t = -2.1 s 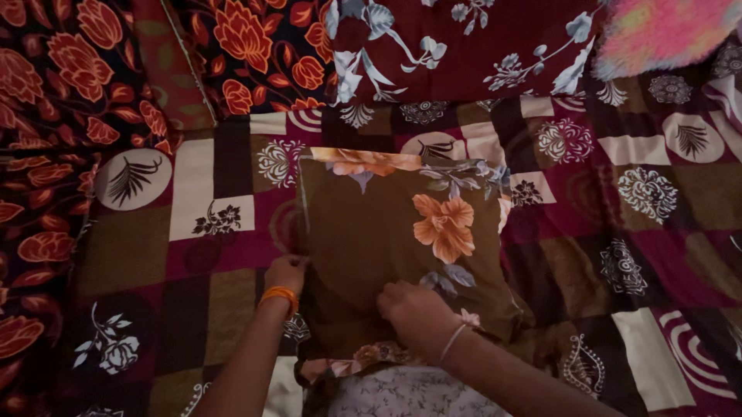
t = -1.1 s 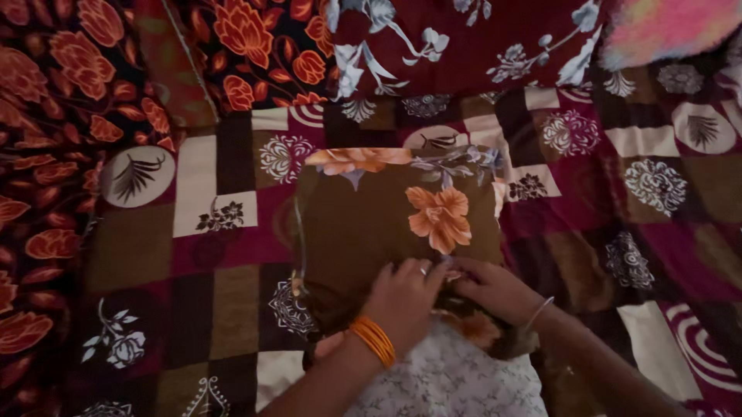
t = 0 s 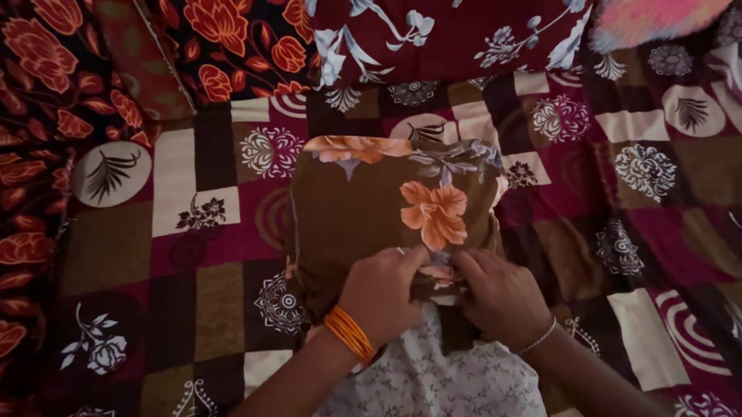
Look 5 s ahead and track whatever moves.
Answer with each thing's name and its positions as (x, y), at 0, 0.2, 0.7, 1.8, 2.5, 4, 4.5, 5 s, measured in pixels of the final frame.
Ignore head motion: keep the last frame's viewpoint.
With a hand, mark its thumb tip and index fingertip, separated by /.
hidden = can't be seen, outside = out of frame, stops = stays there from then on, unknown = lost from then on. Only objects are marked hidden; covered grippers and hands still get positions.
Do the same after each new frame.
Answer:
brown floral pillowcase: (397, 229) (397, 225) (402, 247) (398, 222) (399, 225) (395, 251) (396, 233) (405, 247)
white pillow with small leaf print: (431, 371) (429, 369) (443, 388) (407, 351) (416, 368) (410, 388) (418, 394) (507, 373)
left hand: (415, 296)/(421, 262) (406, 269)/(412, 256) (389, 342)/(394, 327) (331, 277)/(307, 238) (374, 297)/(381, 278) (349, 200)/(306, 189) (355, 121)/(361, 46) (448, 136)/(438, 118)
right hand: (460, 293)/(453, 258) (471, 303)/(459, 279) (510, 343)/(491, 319) (479, 281)/(487, 246) (438, 318)/(439, 268) (490, 187)/(473, 197) (443, 216)/(445, 164) (479, 253)/(474, 232)

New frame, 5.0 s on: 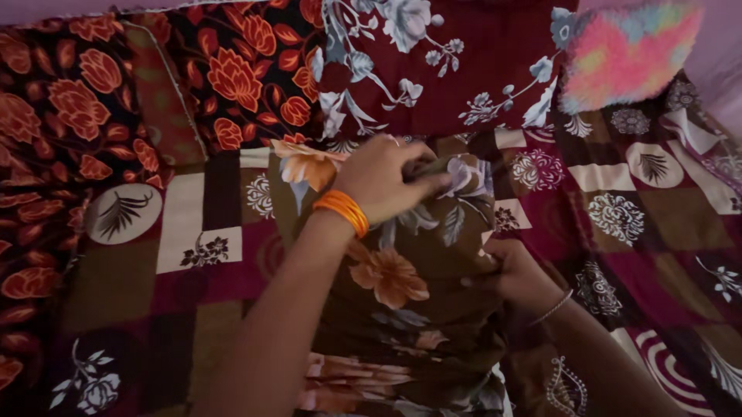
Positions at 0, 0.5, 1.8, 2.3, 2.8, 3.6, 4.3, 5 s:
brown floral pillowcase: (397, 278) (398, 275) (387, 272) (396, 257) (393, 264) (388, 260) (388, 263) (387, 269)
white pillow with small leaf print: (493, 400) (502, 396) (396, 399) (488, 374) (488, 368) (496, 401) (445, 398) (383, 402)
left hand: (433, 177)/(424, 162) (437, 148)/(430, 149) (347, 142)/(335, 147) (364, 200)/(349, 180) (335, 181)/(325, 174) (311, 207)/(292, 201) (371, 236)/(357, 222) (362, 257)/(357, 256)
right hand: (466, 285)/(461, 265) (510, 259)/(505, 233) (464, 243)/(467, 231) (481, 200)/(466, 197) (435, 226)/(445, 202) (429, 229)/(450, 200) (476, 284)/(475, 274) (429, 279)/(444, 279)

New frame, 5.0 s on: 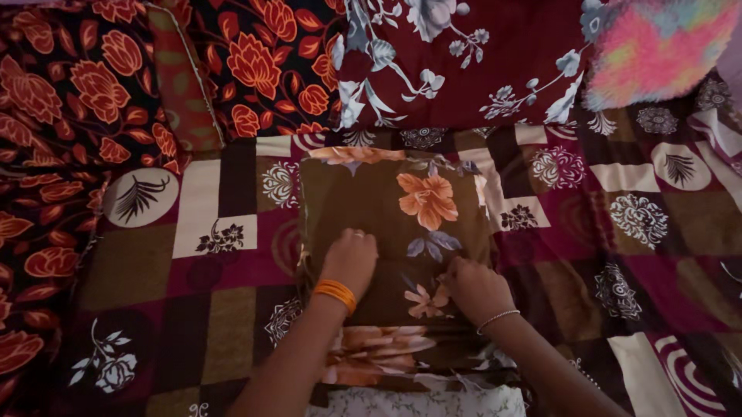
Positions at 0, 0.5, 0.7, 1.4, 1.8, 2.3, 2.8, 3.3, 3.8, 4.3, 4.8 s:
white pillow with small leaf print: (417, 403) (417, 403) (417, 403) (417, 403) (417, 403) (417, 403) (417, 403) (417, 403) (417, 403) (402, 410) (414, 413)
left hand: (374, 251)/(369, 250) (334, 252)/(319, 261) (285, 259)/(287, 259) (318, 256)/(314, 267) (320, 254)/(296, 257) (340, 254)/(329, 262) (371, 299)/(366, 271) (379, 285)/(383, 266) (372, 274)/(387, 259) (340, 301)/(354, 284) (406, 313)/(402, 289)
right hand: (442, 276)/(457, 276) (439, 282)/(449, 279) (420, 289)/(433, 284) (410, 311)/(423, 303) (397, 358)/(400, 355) (427, 303)/(430, 299) (434, 300)/(440, 296) (437, 302)/(438, 295) (431, 303)/(433, 297) (417, 339)/(415, 329) (481, 316)/(486, 311)

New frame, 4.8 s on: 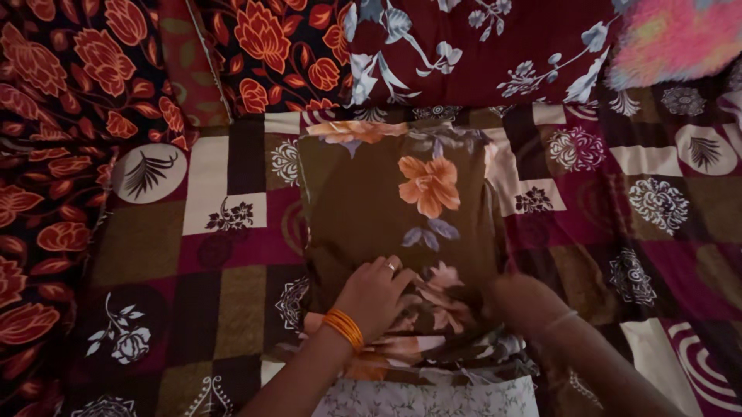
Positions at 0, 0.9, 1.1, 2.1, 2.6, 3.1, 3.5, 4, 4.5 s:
brown floral pillowcase: (403, 248) (406, 258) (404, 253) (408, 247) (411, 251) (398, 236) (398, 239) (401, 211) (404, 251)
white pillow with small leaf print: (423, 400) (423, 400) (423, 400) (423, 400) (423, 400) (423, 400) (417, 402) (418, 358) (424, 392)
left hand: (415, 303)/(411, 279) (406, 294)/(399, 278) (401, 289)/(397, 274) (305, 266)/(311, 284) (294, 269)/(310, 274) (418, 370)/(411, 305) (405, 348)/(424, 319) (330, 263)/(333, 237) (320, 338)/(330, 321)
right hand: (488, 309)/(494, 304) (543, 353)/(547, 348) (532, 309)/(539, 305) (316, 326)/(332, 290) (323, 362)/(328, 354) (442, 331)/(441, 299) (429, 365)/(433, 337) (507, 290)/(497, 273) (531, 356)/(522, 331)

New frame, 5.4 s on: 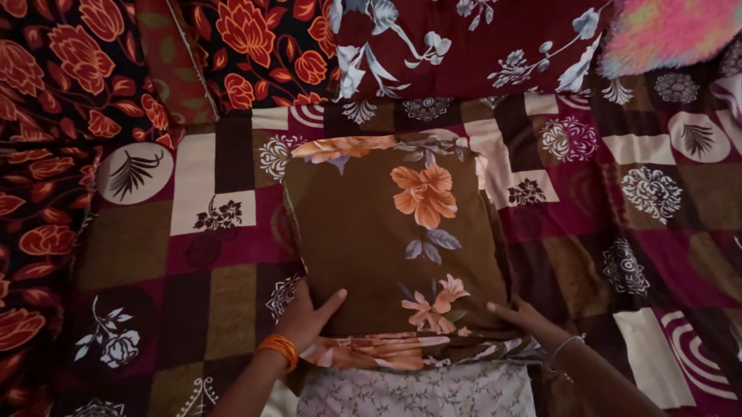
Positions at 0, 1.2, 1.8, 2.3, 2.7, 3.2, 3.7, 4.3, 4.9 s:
brown floral pillowcase: (400, 249) (388, 180) (380, 194) (401, 180) (395, 177) (402, 186) (401, 212) (399, 178) (399, 179)
white pillow with small leaf print: (415, 392) (458, 360) (381, 342) (412, 328) (400, 329) (406, 331) (409, 359) (403, 306) (402, 306)
left hand: (344, 292)/(316, 275) (315, 204)/(349, 206) (316, 256)/(281, 240) (344, 237)/(312, 216) (392, 260)/(378, 212) (335, 264)/(343, 237) (307, 302)/(329, 268) (301, 238)/(294, 217) (309, 254)/(296, 240)
right hand: (491, 304)/(495, 299) (357, 297)/(368, 195) (456, 241)/(457, 243) (486, 223)/(484, 212) (443, 258)/(447, 233) (452, 259)/(459, 244) (506, 300)/(503, 284) (497, 238)/(503, 219) (488, 268)/(483, 260)

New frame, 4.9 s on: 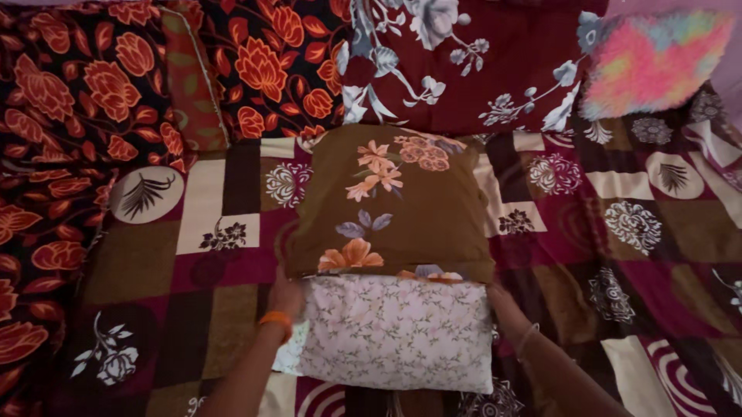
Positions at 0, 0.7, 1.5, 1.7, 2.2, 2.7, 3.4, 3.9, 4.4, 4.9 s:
brown floral pillowcase: (392, 206) (391, 204) (396, 203) (398, 206) (398, 181) (381, 203) (375, 219) (378, 216) (378, 231) (381, 235)
white pillow with small leaf print: (394, 331) (391, 336) (405, 316) (409, 318) (397, 280) (387, 322) (382, 341) (394, 348) (381, 355) (375, 357)
left hand: (303, 279)/(290, 265) (312, 273)/(349, 289) (326, 275)/(315, 251) (326, 283)/(315, 261) (321, 262)/(307, 263) (293, 274)/(278, 253) (293, 309)/(303, 287) (355, 298)/(364, 279) (385, 346)/(367, 302) (316, 238)/(293, 229)
right hand: (479, 294)/(474, 286) (399, 365)/(409, 296) (370, 340)/(348, 315) (377, 344)/(357, 321) (370, 299)/(356, 243) (343, 356)/(324, 322) (349, 377)/(318, 346) (437, 276)/(436, 254) (458, 304)/(467, 275) (439, 247)/(441, 257)

